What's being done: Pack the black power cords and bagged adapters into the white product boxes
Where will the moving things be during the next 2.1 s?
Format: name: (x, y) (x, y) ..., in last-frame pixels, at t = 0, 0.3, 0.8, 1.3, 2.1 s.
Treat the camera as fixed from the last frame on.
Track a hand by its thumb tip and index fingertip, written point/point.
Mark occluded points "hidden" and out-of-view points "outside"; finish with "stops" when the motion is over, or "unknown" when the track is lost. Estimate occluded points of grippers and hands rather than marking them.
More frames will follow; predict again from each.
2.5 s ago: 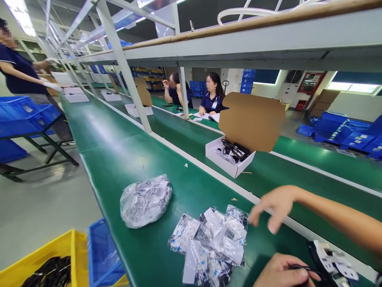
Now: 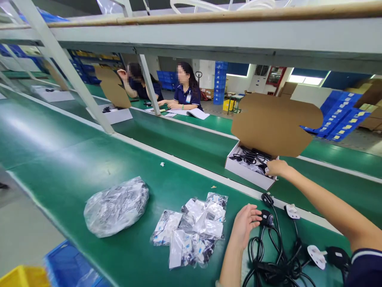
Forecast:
black power cord: (255, 158) (264, 160) (276, 166) (289, 169) (289, 169)
left hand: (250, 203)/(257, 208) (249, 203)/(255, 207) (251, 205)/(255, 208) (258, 209)/(258, 212) (264, 214)/(261, 216)
right hand: (266, 173)/(268, 168) (276, 172)/(278, 175) (296, 178)/(293, 176) (257, 180)/(255, 180) (311, 158)/(304, 155)

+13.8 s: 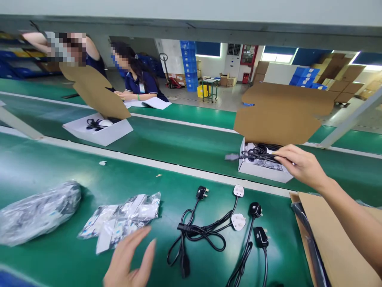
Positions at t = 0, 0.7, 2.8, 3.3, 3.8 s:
black power cord: (260, 155) (373, 197) (368, 171) outside outside
left hand: (167, 236)/(165, 221) (331, 176)/(314, 184) unknown
right hand: (278, 158)/(272, 156) (324, 190)/(319, 193) (366, 177)/(360, 178) (371, 178)/outside (301, 195)/(296, 188)

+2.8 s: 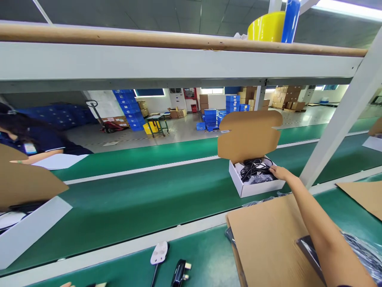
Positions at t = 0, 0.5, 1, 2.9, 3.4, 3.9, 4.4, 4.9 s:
black power cord: (258, 167) (268, 169) (268, 169) hidden hidden hidden hidden hidden
black adapter in clear bag: hidden hidden hidden (166, 207) (89, 214) (100, 216) (127, 211) (127, 211)
small clear bag of parts: hidden hidden hidden hidden hidden hidden outside (112, 196)
right hand: (270, 168)/(270, 170) (273, 167)/(284, 165) (211, 222)/(213, 212) (139, 220)/(156, 200) (89, 225)/(101, 212) (87, 225)/(104, 218) outside (109, 201)/(111, 192)

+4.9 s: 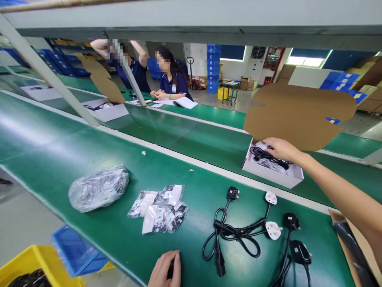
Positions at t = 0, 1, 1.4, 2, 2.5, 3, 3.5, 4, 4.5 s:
black power cord with white plug cover: (244, 235) (247, 237) (268, 242) (336, 247) outside (365, 186) (380, 193) outside outside
pile of small clear parts bags: (159, 209) (159, 209) (159, 209) (159, 209) (159, 209) (159, 209) (166, 207) (203, 217) (206, 227)
left hand: (178, 255)/(180, 253) (239, 242)/(239, 234) (262, 246)/(252, 238) (272, 201)/(271, 205) (290, 217)/(281, 211) (236, 224)/(228, 218) (170, 203)/(149, 196) (223, 224)/(213, 211) outside
right hand: (264, 149)/(259, 143) (252, 253)/(253, 242) (275, 255)/(261, 241) (343, 239)/(305, 235) outside (376, 190)/outside (309, 224)/(296, 210) outside/(310, 282) outside/(292, 279)

